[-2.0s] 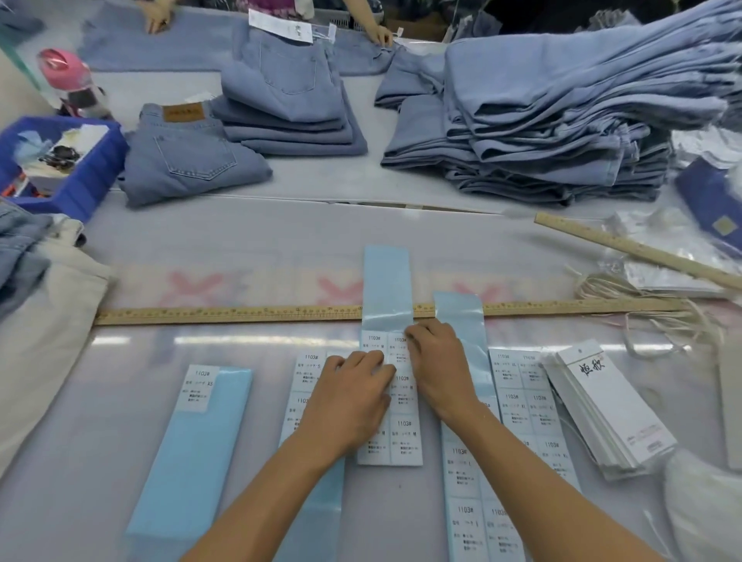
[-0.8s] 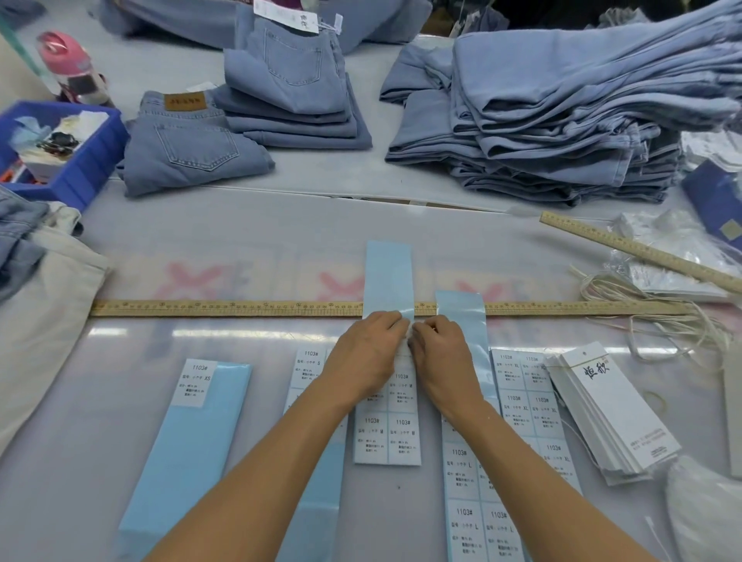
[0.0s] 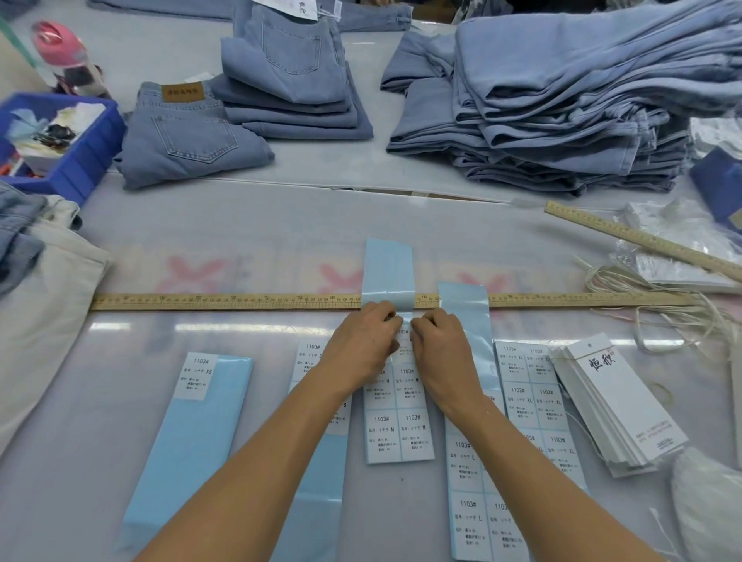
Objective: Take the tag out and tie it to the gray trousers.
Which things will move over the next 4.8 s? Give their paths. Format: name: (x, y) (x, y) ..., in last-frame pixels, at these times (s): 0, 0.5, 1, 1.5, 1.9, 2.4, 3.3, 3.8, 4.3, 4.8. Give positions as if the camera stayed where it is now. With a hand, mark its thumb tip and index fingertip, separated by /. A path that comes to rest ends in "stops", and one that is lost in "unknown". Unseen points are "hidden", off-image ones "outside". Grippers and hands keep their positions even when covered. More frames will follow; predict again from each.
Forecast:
white size M sticker: (405, 330) (404, 333) (403, 332) (398, 347) (396, 346) (401, 348) (409, 346) (404, 347) hidden hidden
left hand: (395, 331)/(393, 326) (397, 336)/(392, 326) (395, 341)/(393, 322) (381, 349)/(379, 324) (361, 358)/(356, 334) (391, 332)/(395, 321) (410, 328)/(414, 313) (407, 324)/(410, 311) (410, 320)/(418, 310) (409, 319)/(419, 308)
right hand: (424, 331)/(418, 339) (421, 331)/(417, 336) (426, 338)/(417, 335) (415, 343)/(414, 326) (414, 339)/(413, 324) (414, 337)/(414, 328) (421, 329)/(423, 314) (417, 332)/(419, 319) stops

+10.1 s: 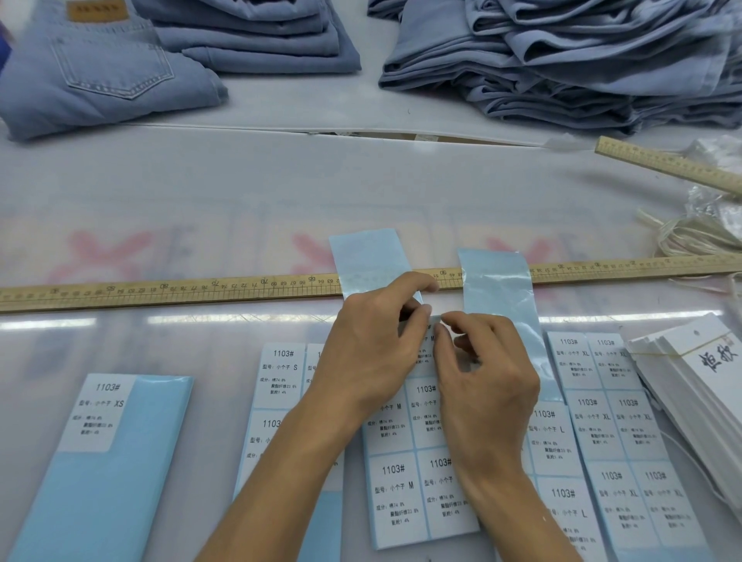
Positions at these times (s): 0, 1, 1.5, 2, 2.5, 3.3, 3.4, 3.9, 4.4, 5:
blue backing sheet of size M labels: (408, 384) (410, 379) (410, 367) (401, 367) (408, 367) (419, 373) stops
white size M sticker: hidden (429, 342) (427, 342) (426, 337) (425, 332) (443, 334) (442, 334) (442, 339) (439, 343) (438, 346)
left hand: (425, 306)/(438, 286) (375, 251)/(354, 277) (387, 274)/(382, 220) (404, 290)/(362, 196) (388, 286)/(367, 212) (454, 328)/(454, 288) (454, 327)/(454, 291) (453, 319)/(464, 301) (450, 325)/(455, 319) (449, 324)/(451, 321)
right hand: (441, 329)/(444, 316) (448, 320)/(452, 320) (456, 323)/(457, 306) (401, 333)/(398, 306) (449, 301)/(456, 285) (471, 294)/(451, 300) (472, 296)/(447, 304) (467, 307)/(451, 316) (455, 301)/(446, 315) (459, 301)/(444, 308)

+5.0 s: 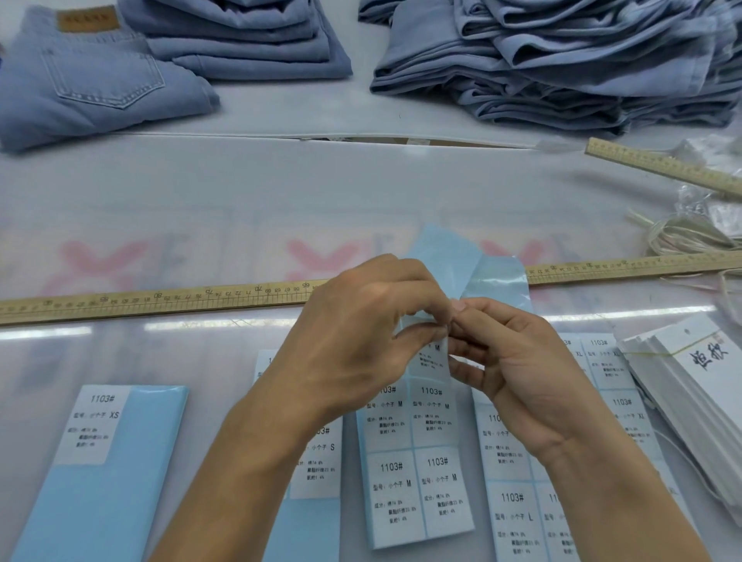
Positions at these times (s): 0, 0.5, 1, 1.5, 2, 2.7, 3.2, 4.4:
white size M sticker: (431, 351) (433, 352) (430, 361) (390, 344) (380, 344) outside outside hidden
left hand: (441, 328)/(444, 326) (438, 332)/(438, 332) (431, 362)/(427, 353) (384, 324)/(376, 325) (379, 321)/(378, 322) outside outside unknown
right hand: (451, 306)/(436, 313) (446, 302)/(440, 315) (448, 307)/(441, 320) (477, 273)/(484, 265) (397, 340)/(397, 340) outside unknown

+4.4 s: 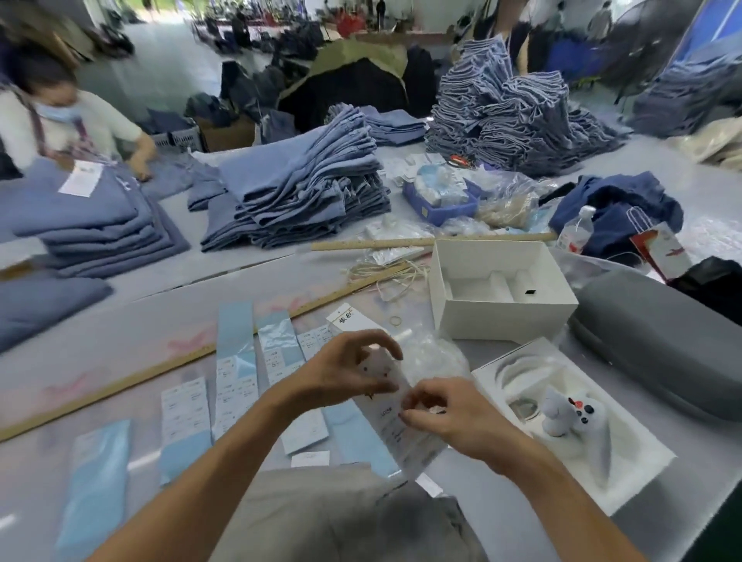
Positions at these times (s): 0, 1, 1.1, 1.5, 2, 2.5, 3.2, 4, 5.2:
white size M sticker: (395, 423) (221, 502) (230, 499) (187, 543) outside (301, 478) (308, 444) hidden hidden
white hang tag with black characters: (392, 413) (264, 464) (271, 459) (241, 489) (229, 529) (311, 471) (316, 451) (303, 432) (319, 502)
thin white tag string: hidden hidden hidden hidden hidden hidden (429, 404) (281, 416) (241, 449)
left hand: (397, 384)/(400, 360) (172, 455)/(198, 431) (200, 476)/(210, 445) (172, 512)/(170, 479) (178, 536)/(185, 506) (297, 446)/(292, 431) (294, 408)/(294, 400) (277, 423)/(280, 410) (215, 420)/(224, 413)
right hand: (403, 416)/(402, 418) (248, 483)/(239, 496) (249, 481)/(238, 487) (160, 544)/(191, 480) outside (453, 418)/(437, 413) (448, 423)/(439, 416) (290, 419)/(288, 422) (278, 408)/(280, 374)

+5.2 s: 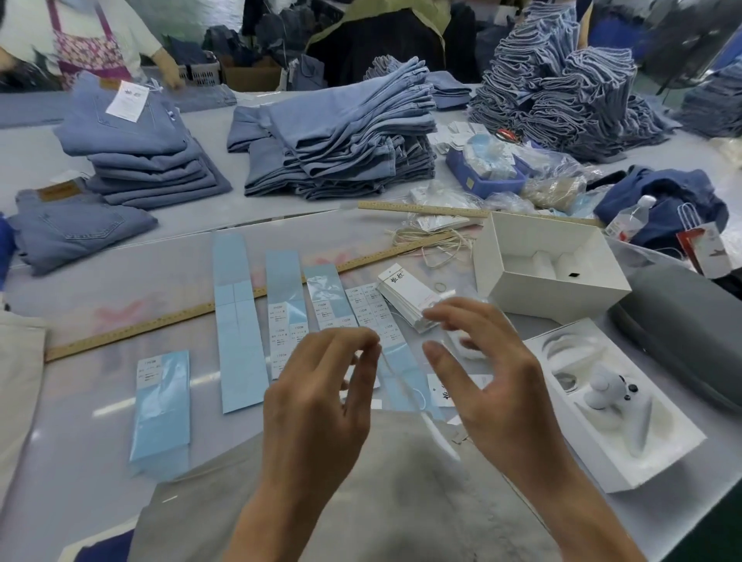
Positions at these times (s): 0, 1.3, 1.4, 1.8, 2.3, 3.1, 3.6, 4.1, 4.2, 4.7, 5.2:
white size M sticker: hidden hidden hidden hidden hidden hidden hidden (500, 520) (503, 520) (508, 506) (510, 507)
white hang tag with black characters: (438, 435) hidden hidden hidden hidden (494, 485) (466, 480) (498, 512) (499, 511) (505, 497) (508, 500)
thin white tag string: (397, 377) (493, 407) (486, 429) (469, 420) (486, 421) (438, 402) (444, 403) (459, 411) (465, 413) (493, 424) (494, 430)
left hand: (373, 348)/(375, 343) (483, 413)/(483, 409) (480, 413)/(480, 410) (459, 409)/(469, 408) (451, 403)/(452, 410) (413, 363)/(414, 371) (430, 357)/(430, 358) (458, 375)/(462, 370) (468, 388)/(471, 380) (481, 427)/(484, 414) (484, 430)/(481, 411)
right hand: (428, 345)/(427, 313) (507, 415)/(504, 413) (490, 436)/(489, 441) (472, 426)/(469, 423) (484, 432)/(484, 411) (443, 484)/(435, 473) (454, 446)/(446, 431) (472, 433)/(470, 435) (477, 437)/(475, 435) (513, 432)/(503, 422) (510, 433)/(497, 417)

